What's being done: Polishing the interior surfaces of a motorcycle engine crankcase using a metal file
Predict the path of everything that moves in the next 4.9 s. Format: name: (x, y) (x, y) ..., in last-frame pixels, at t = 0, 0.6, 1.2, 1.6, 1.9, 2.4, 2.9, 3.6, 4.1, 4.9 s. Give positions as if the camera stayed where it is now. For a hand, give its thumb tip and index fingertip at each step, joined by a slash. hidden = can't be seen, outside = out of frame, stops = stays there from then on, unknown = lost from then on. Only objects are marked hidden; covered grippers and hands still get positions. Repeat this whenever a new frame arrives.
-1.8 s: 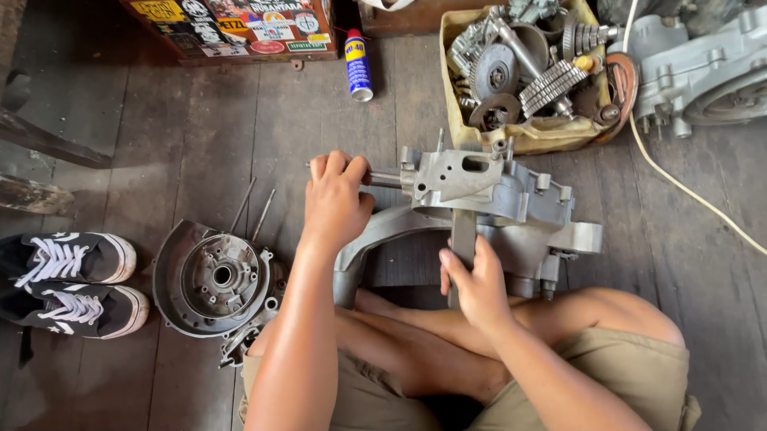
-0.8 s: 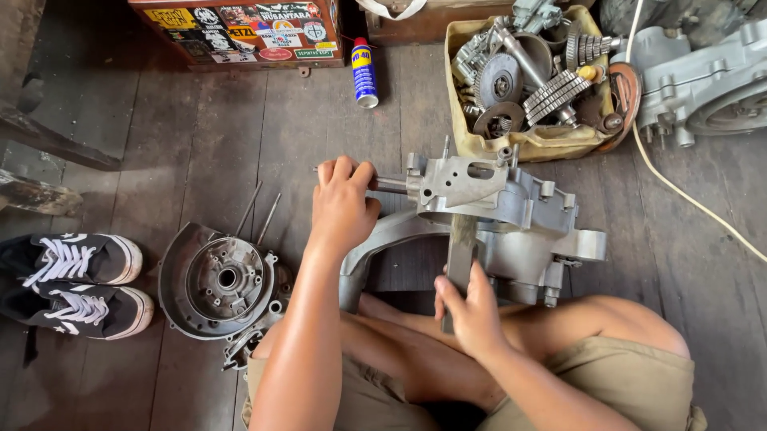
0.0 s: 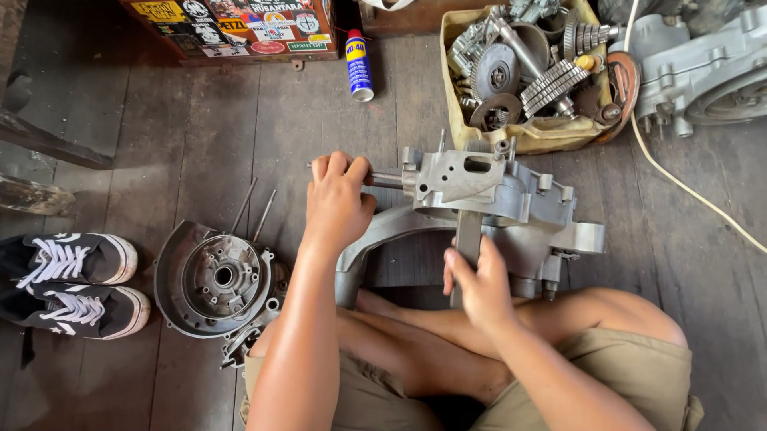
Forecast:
right hand: (448, 252)/(450, 244) (431, 275)/(434, 268) (438, 255)/(444, 249) (437, 268)/(443, 264) (439, 259)/(443, 244) (442, 279)/(447, 265) (446, 244)/(450, 236) (449, 251)/(452, 241) (438, 251)/(447, 240) (429, 277)/(437, 268)

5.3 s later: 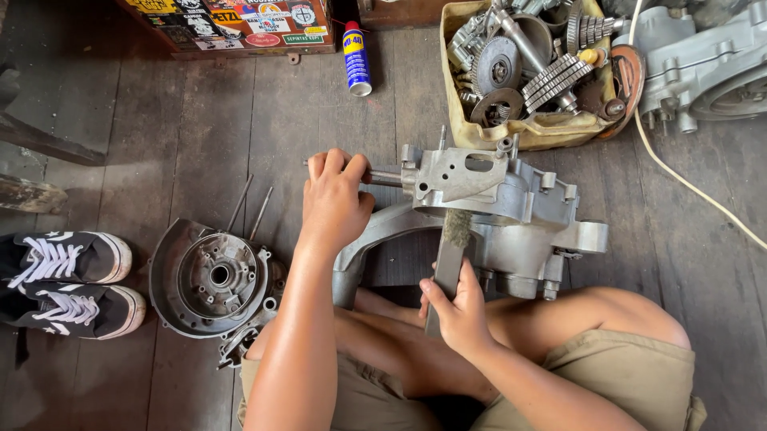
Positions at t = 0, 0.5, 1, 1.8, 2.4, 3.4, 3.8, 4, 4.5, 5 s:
right hand: (424, 280)/(432, 268) (447, 250)/(451, 238) (444, 264)/(448, 253) (440, 271)/(446, 259) (438, 247)/(445, 235) (440, 257)/(446, 244) (445, 245)/(450, 234) (436, 277)/(442, 265) (440, 251)/(446, 238) (434, 267)/(441, 253)

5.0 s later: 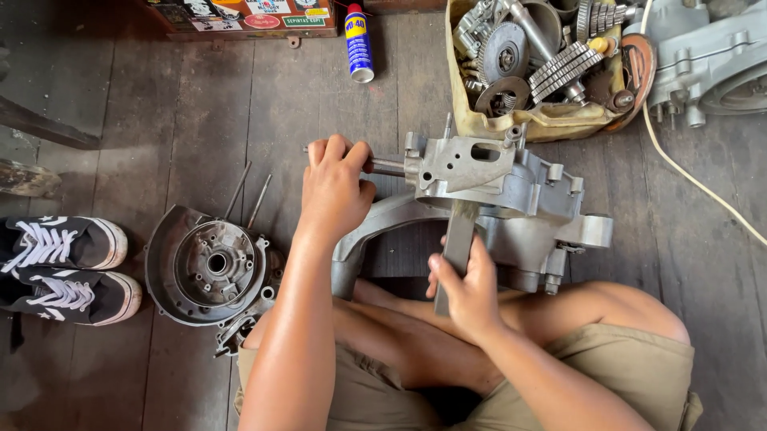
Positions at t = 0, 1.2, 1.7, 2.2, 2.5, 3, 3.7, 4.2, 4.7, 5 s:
right hand: (435, 257)/(442, 243) (438, 254)/(445, 239) (441, 253)/(447, 238) (439, 256)/(446, 242) (436, 259)/(444, 245) (442, 249)/(447, 235) (442, 246)/(448, 233) (432, 272)/(438, 257) (450, 238)/(455, 224) (437, 259)/(444, 243)

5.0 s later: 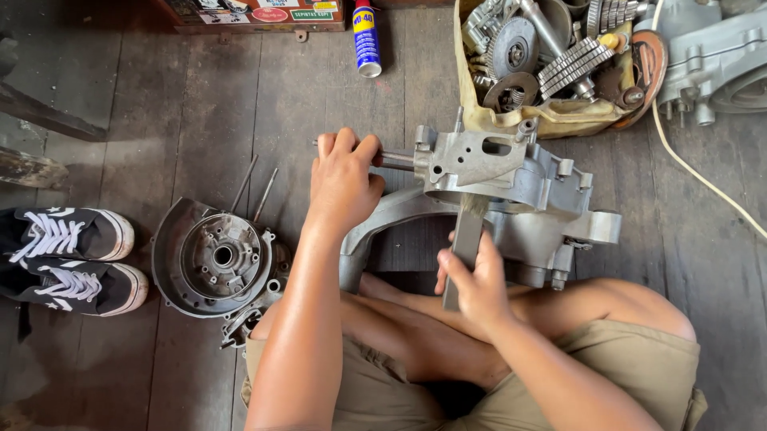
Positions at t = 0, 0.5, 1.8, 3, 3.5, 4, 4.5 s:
right hand: (444, 253)/(451, 238) (463, 224)/(467, 209) (450, 230)/(462, 220) (454, 223)/(461, 213) (450, 244)/(460, 234) stops

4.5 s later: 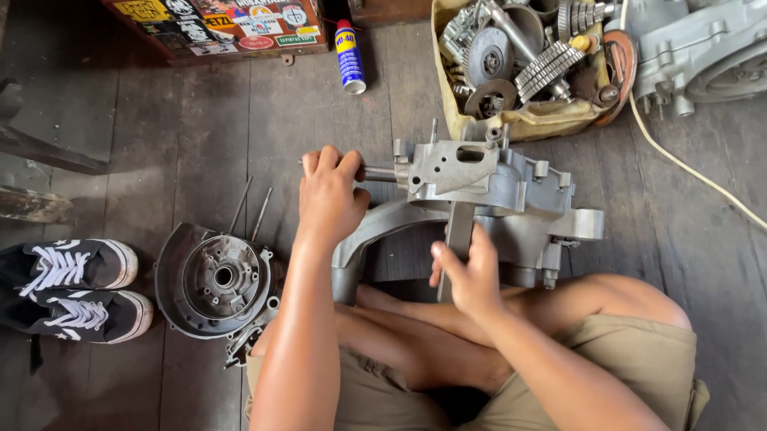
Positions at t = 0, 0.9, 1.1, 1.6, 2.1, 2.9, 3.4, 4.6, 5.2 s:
right hand: (437, 245)/(446, 235) (437, 241)/(447, 231) (429, 271)/(441, 260) (439, 246)/(447, 233) (425, 267)/(437, 255) (442, 247)/(450, 238) (429, 276)/(439, 263) (432, 258)/(465, 213) (462, 279)/(467, 226)

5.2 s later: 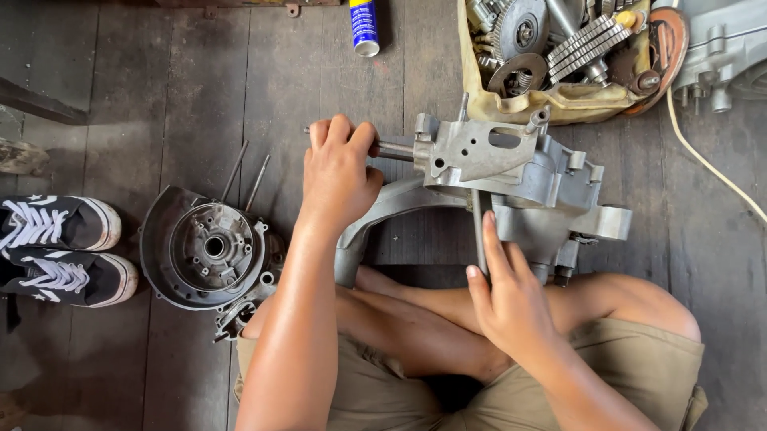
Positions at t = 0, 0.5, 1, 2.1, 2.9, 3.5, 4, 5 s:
left hand: (362, 175)/(368, 157) (365, 172)/(371, 151) (372, 175)/(375, 151) (371, 174)/(375, 156) (375, 174)/(374, 156) (372, 175)/(372, 157) (375, 181)/(377, 162) (379, 177)/(379, 159)
right hand: (476, 272)/(487, 216) (483, 226)/(491, 186) (500, 360)/(505, 304) (491, 259)/(502, 201) (503, 261)/(499, 197) (492, 266)/(479, 215) (465, 242)/(463, 238) (534, 250)/(519, 191)

